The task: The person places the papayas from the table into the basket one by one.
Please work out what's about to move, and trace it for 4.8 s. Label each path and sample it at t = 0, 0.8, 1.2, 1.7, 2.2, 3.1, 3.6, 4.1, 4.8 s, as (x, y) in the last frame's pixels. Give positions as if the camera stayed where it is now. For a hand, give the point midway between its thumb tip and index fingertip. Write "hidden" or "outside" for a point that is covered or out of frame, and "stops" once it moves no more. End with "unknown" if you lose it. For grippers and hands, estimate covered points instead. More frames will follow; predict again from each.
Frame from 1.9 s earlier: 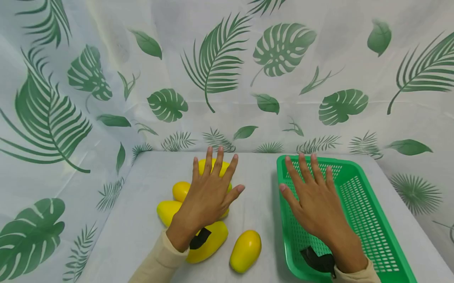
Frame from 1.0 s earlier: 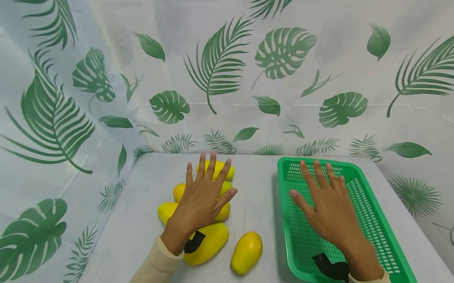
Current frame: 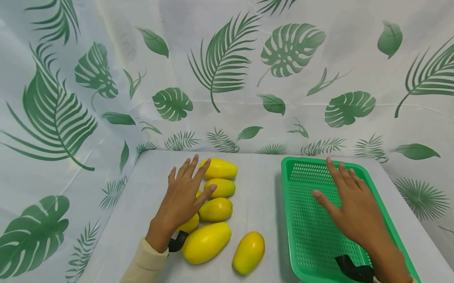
left hand: (220, 173) (205, 174) (204, 177) (196, 186) (191, 195) (189, 205) (192, 210) stops

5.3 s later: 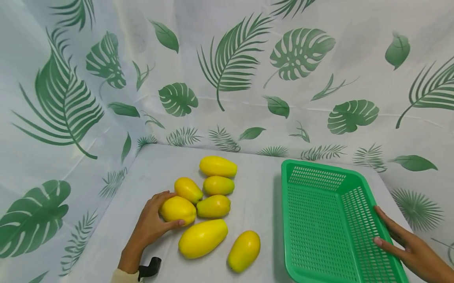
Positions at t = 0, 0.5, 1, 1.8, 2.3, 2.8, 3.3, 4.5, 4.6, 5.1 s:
green plastic basket: (338, 222) (336, 222) (331, 222) (326, 223) (325, 223) (323, 223) (323, 223) hidden hidden hidden
plump yellow papaya: (178, 211) (177, 210) (177, 208) (188, 202) (203, 202) (224, 205) (240, 209) (274, 218) (277, 220) (289, 229)
left hand: (189, 206) (188, 205) (187, 203) (197, 200) (213, 200) (234, 203) (250, 208) (284, 220) (287, 221) (298, 228)
right hand: (379, 221) (377, 219) (373, 218) (367, 217) stops

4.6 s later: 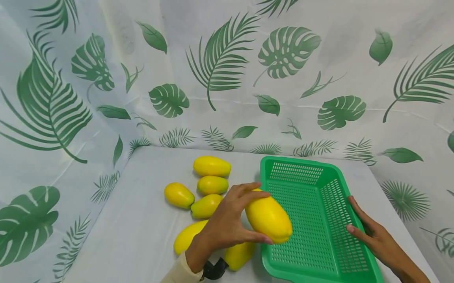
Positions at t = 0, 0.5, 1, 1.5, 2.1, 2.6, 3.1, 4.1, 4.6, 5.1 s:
plump yellow papaya: (268, 216) (280, 225) (284, 231) (285, 237) (318, 208) stops
left hand: (278, 217) (290, 224) (295, 231) (298, 238) (285, 234) (263, 229) (248, 225) (225, 226) (218, 225) (214, 228)

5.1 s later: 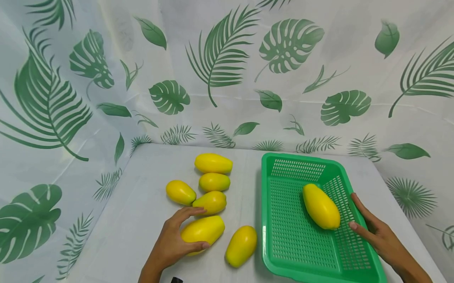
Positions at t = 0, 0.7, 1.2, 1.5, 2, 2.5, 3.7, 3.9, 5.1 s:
large long yellow papaya: (201, 234) (201, 233) (202, 233) (202, 233) (205, 231) (208, 228) (229, 217) (234, 216) (258, 214)
left hand: (215, 225) (213, 229) (213, 228) (214, 228) (216, 228) (220, 225) (241, 214) (245, 213) (269, 212)

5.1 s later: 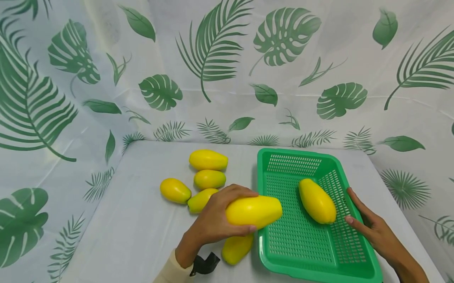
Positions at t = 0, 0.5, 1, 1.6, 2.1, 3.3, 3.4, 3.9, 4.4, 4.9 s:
large long yellow papaya: (254, 212) (261, 214) (268, 218) (283, 222) (312, 230) stops
left hand: (266, 211) (273, 213) (280, 216) (293, 222) (299, 225) (256, 225) (254, 226) (249, 230) (249, 234) (254, 237)

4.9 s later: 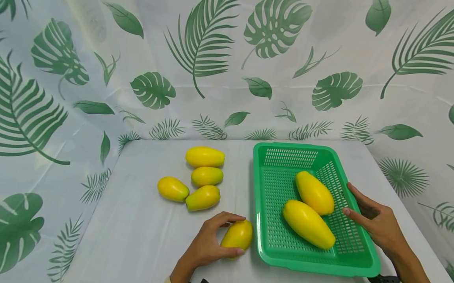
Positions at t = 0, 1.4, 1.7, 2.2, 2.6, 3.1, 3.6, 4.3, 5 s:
small yellow-green papaya: (237, 238) (233, 235) (232, 232) (233, 225) (235, 222) (237, 218) (241, 214) (245, 210) (255, 205)
left hand: (252, 233) (251, 233) (250, 229) (251, 223) unknown

